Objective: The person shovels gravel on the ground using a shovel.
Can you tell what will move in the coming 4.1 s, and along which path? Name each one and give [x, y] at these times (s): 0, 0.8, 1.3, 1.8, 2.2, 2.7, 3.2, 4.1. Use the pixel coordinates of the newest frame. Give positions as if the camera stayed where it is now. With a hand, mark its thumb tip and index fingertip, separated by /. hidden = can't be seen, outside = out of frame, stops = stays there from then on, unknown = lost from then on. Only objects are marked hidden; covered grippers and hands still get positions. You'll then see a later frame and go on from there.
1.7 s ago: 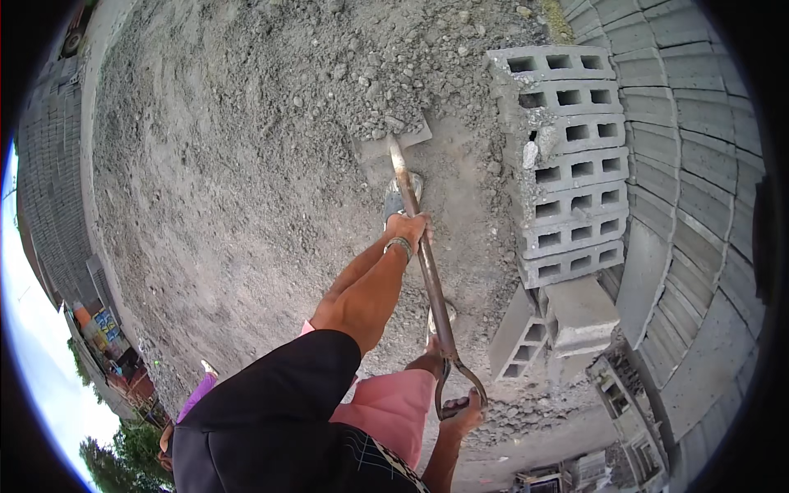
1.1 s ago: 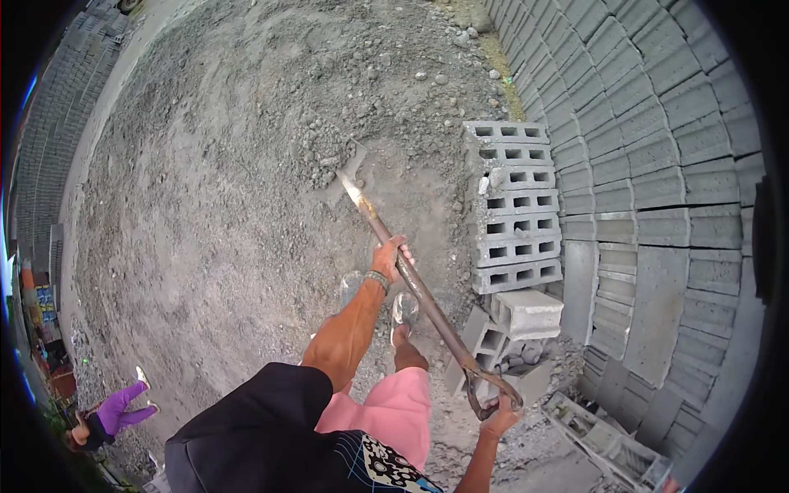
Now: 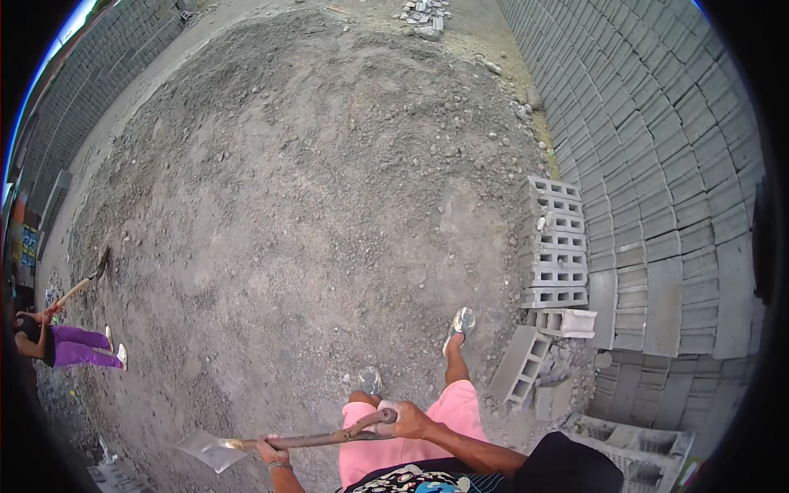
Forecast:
metal shovel with D-shaped handle: [286, 442] [501, 294] [516, 256] [524, 232] [515, 227] [500, 203] [508, 262] [275, 433]
left hand: [262, 435]/[265, 438] [494, 310]/[488, 314] [515, 288]/[515, 293] [525, 257]/[523, 262] [511, 223]/[508, 226] [498, 194]/[497, 198] [501, 247]/[501, 251] [234, 437]/[237, 440]
right hand: [375, 429]/[377, 418] [527, 382]/[526, 387] [538, 332]/[535, 337] [551, 290]/[548, 293] [558, 295]/[556, 297] [539, 309]/[537, 312] [600, 345]/[598, 346] [343, 407]/[350, 398]

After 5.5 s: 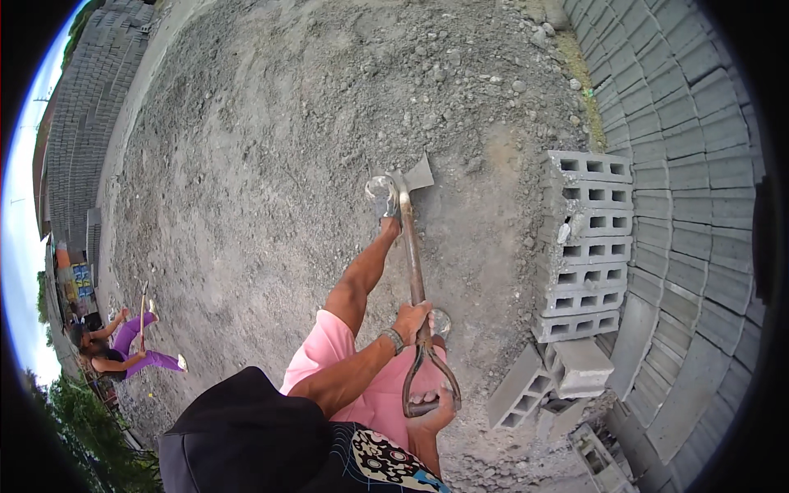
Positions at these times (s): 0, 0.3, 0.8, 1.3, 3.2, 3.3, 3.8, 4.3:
metal shovel with D-shaped handle: [414, 271] [409, 210] [415, 202] [392, 194] [345, 368] [394, 342] [398, 267] [391, 263]
left hand: [429, 298]/[428, 305] [424, 240]/[424, 247] [422, 183]/[420, 189] [392, 165]/[390, 168] [350, 352]/[354, 355] [409, 334]/[411, 338] [419, 292]/[419, 298] [419, 312]/[420, 318]
right hand: [443, 383]/[441, 388] [436, 316]/[433, 320] [453, 345]/[447, 349] [468, 339]/[464, 346] [435, 464]/[437, 465] [465, 481]/[460, 489] [443, 379]/[438, 391] [441, 393]/[437, 399]

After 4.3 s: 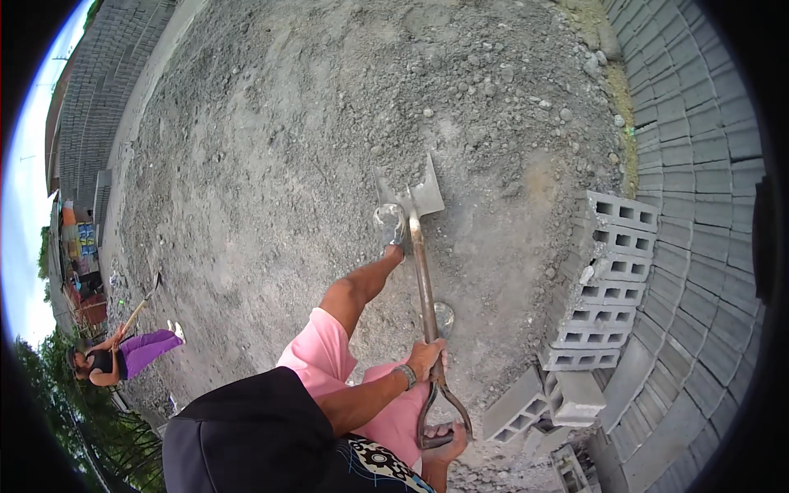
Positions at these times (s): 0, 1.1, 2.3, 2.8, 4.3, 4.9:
metal shovel with D-shaped handle: [425, 290] [385, 145] [220, 423] [227, 409] [467, 296] [468, 278]
left hand: [445, 339]/[445, 344] [396, 138]/[393, 142] [224, 409]/[225, 412] [226, 389]/[227, 392] [446, 342]/[443, 347] [463, 308]/[458, 312]
right hand: [457, 419]/[454, 424] [431, 273]/[428, 280] [225, 445]/[223, 438] [248, 430]/[255, 424] [449, 423]/[448, 415] [452, 391]/[453, 392]

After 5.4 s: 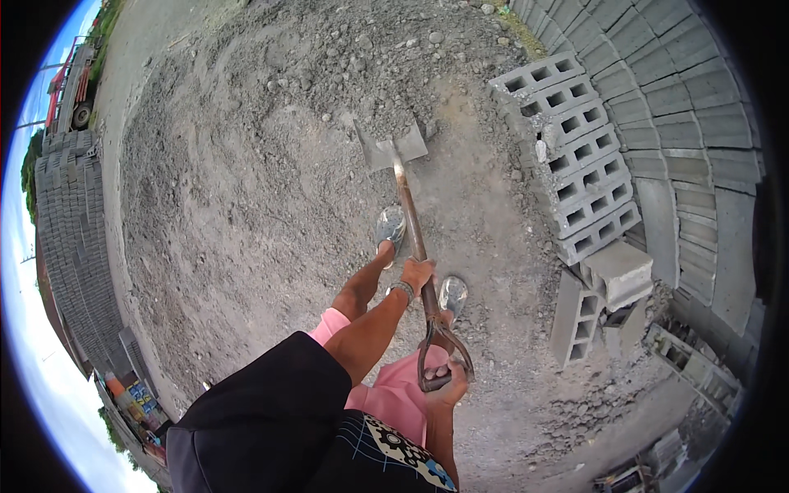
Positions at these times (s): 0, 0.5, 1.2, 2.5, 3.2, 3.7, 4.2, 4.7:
metal shovel with D-shaped handle: [414, 234] [429, 254] [414, 149] [395, 315] [329, 485] [427, 322] [478, 244] [460, 189]
left hand: [433, 261]/[432, 269] [450, 284]/[449, 293] [421, 139]/[420, 148] [367, 285]/[371, 289] [315, 486]/[318, 486] [434, 304]/[433, 309] [485, 251]/[479, 259] [481, 233]/[479, 239]
right hand: [453, 360]/[453, 365] [481, 380]/[480, 385] [468, 276]/[464, 282] [572, 348]/[580, 342] [349, 463]/[347, 455] [514, 438]/[515, 437] [518, 366]/[516, 374] [512, 305]/[508, 314]

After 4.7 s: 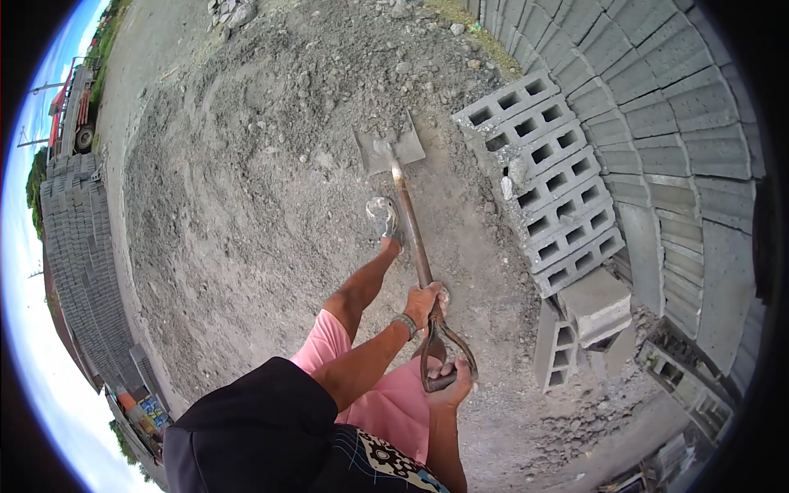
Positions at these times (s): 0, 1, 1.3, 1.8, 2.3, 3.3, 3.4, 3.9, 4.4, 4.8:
metal shovel with D-shaped handle: [417, 246] [412, 172] [407, 177] [405, 219] [339, 411] [336, 389] [350, 361] [370, 257] [357, 232] [352, 222]
left hand: [441, 285]/[440, 290] [422, 161]/[422, 167] [415, 164]/[413, 168] [401, 186]/[401, 192] [321, 388]/[324, 393] [345, 363]/[350, 362] [365, 342]/[371, 343] [394, 274]/[395, 280] [388, 262]/[390, 267] [381, 249]/[384, 256]
right hand: [462, 358]/[457, 366] [466, 306]/[458, 315] [473, 330]/[466, 338] [563, 371]/[560, 372] [420, 425]/[426, 426] [394, 471]/[401, 451] [413, 463]/[418, 452] [423, 366]/[424, 366] [420, 345]/[425, 336] [406, 335]/[409, 324]

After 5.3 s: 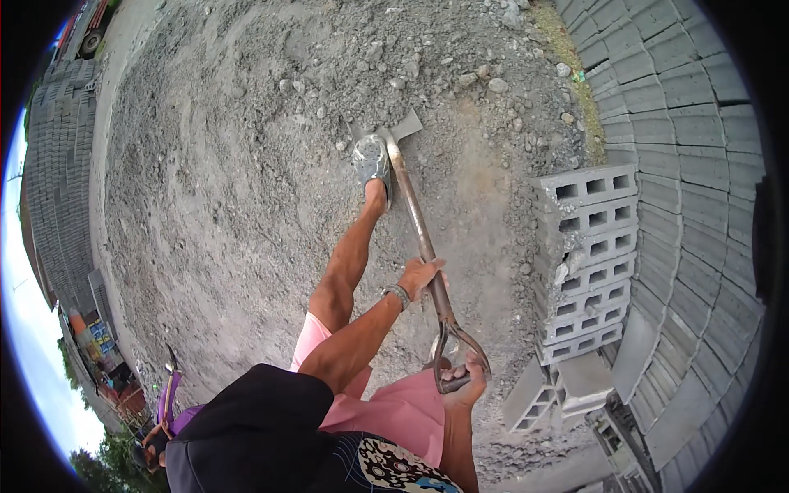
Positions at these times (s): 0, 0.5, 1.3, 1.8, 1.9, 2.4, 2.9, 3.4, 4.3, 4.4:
metal shovel with D-shaped handle: [422, 234] [406, 217] [381, 326] [297, 486] outside [328, 424] [411, 292] [384, 251] [387, 199] [389, 199]
left hand: [440, 257]/[438, 263] [414, 199]/[411, 205] [377, 285]/[376, 289] [288, 469]/[291, 473] [289, 491]/[294, 492] [321, 394]/[327, 394] [428, 289]/[427, 296] [420, 279]/[421, 283] [409, 206]/[411, 216] [407, 205]/[408, 215]
right hand: [470, 363]/[471, 356] [470, 384]/[466, 392] [546, 453]/[549, 448] outside outside [406, 483]/[408, 472] [479, 411]/[482, 403] [457, 378]/[460, 368] [465, 313]/[464, 313] [462, 316]/[462, 318]

